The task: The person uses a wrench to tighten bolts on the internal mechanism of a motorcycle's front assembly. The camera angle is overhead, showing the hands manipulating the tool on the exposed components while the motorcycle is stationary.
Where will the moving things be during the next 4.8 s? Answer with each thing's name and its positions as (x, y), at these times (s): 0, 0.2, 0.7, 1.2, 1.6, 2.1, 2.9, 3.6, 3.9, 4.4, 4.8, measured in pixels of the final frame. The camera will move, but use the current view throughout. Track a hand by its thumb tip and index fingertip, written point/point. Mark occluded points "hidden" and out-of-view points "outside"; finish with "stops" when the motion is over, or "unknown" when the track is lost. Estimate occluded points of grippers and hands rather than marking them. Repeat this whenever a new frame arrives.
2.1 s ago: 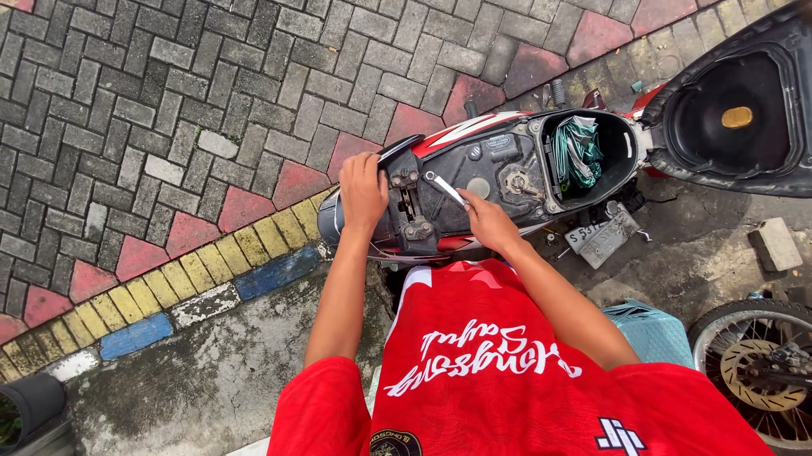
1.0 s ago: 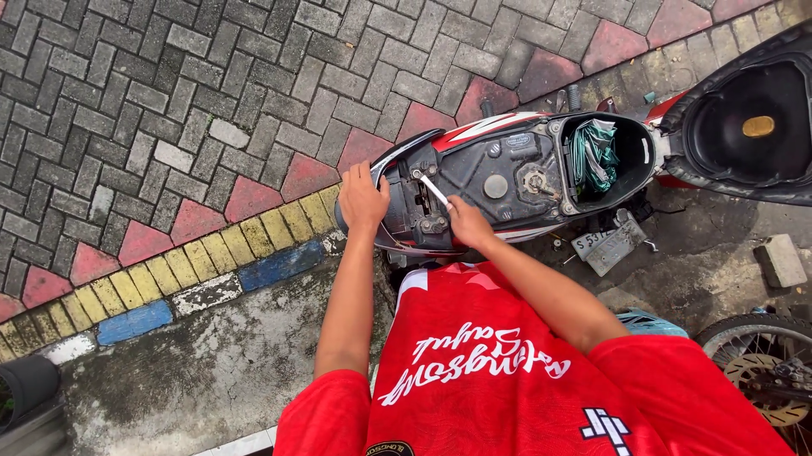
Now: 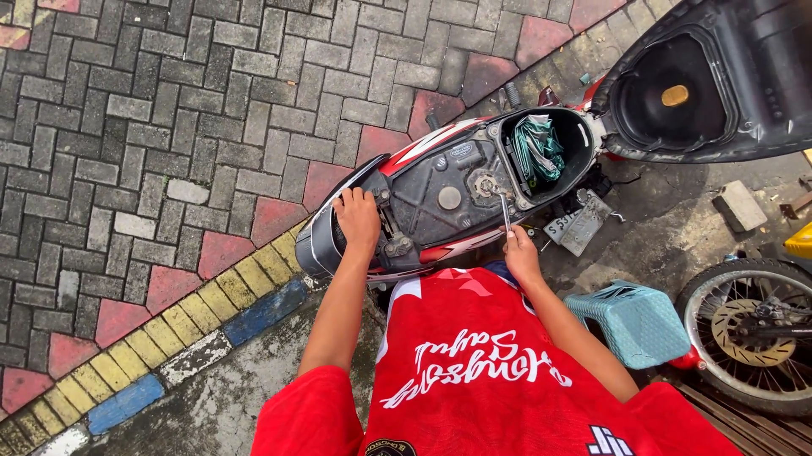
silver wrench: (506, 214) (499, 211) (493, 212) (481, 207) (424, 212) (390, 213) (394, 212) (388, 201) (389, 199) (395, 218) (389, 201)
left hand: (365, 202)/(367, 205) (365, 204)/(365, 199) (373, 205)/(364, 202) (373, 206)/(365, 202) (359, 201)/(351, 191) (341, 217)/(322, 203) (349, 216)/(341, 204) stops
right hand: (510, 234)/(500, 231) (505, 231)/(495, 227) (501, 232)/(491, 229) (490, 225)/(481, 223) (441, 228)/(436, 222) (412, 221)/(409, 217) (410, 231)/(408, 229) (407, 199)/(419, 201) (408, 199)/(416, 200) (413, 236)/(413, 233) (407, 204)/(420, 206)

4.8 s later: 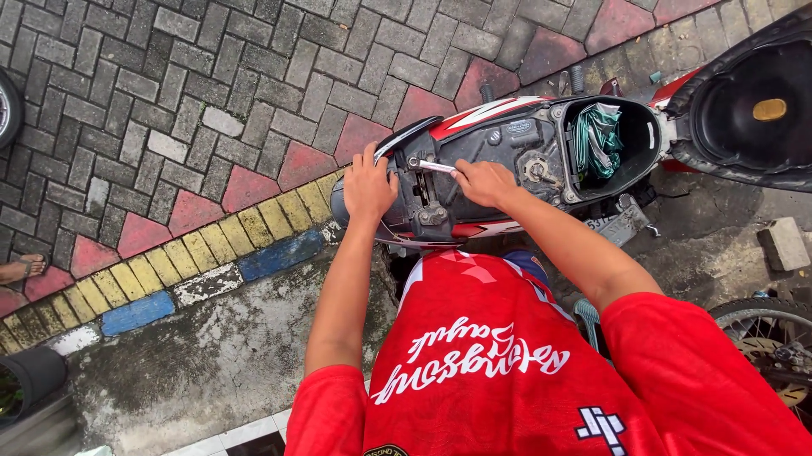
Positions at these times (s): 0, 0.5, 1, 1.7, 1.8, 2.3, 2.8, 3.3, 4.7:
silver wrench: (435, 166) (435, 163) (425, 187) (552, 204) (549, 202) (545, 200) (524, 200) (439, 168) (455, 168)
left hand: (390, 174)/(383, 164) (391, 175)/(384, 166) (391, 175)/(383, 165) (409, 159)/(409, 168) (410, 161)/(408, 167) (413, 171)/(408, 166) (415, 162)/(410, 159) (382, 169)/(369, 155) (382, 165)/(369, 150)
right hand: (454, 173)/(466, 177) (456, 163)/(458, 165) (433, 208)/(431, 212) (551, 224)/(543, 226) (548, 224)/(540, 227) (546, 220)/(536, 223) (532, 223)/(524, 224) (461, 169)/(472, 177) (475, 178)/(479, 186)

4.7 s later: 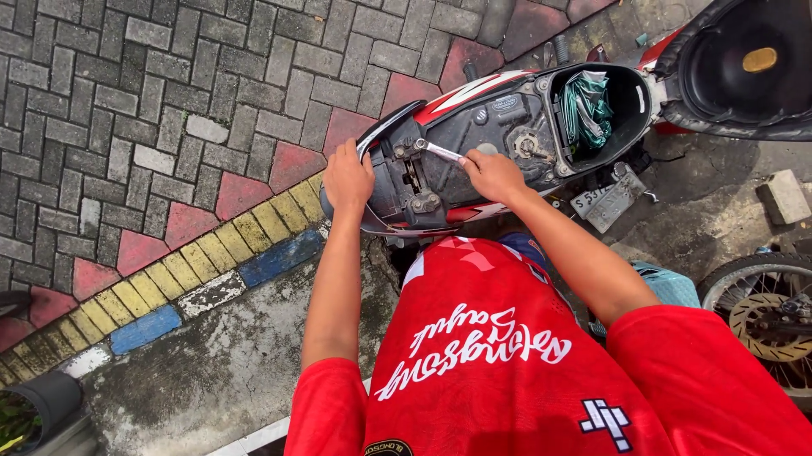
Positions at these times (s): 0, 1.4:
silver wrench: (441, 152) (421, 168)
right hand: (463, 160)/(468, 168) (435, 182)/(437, 189)

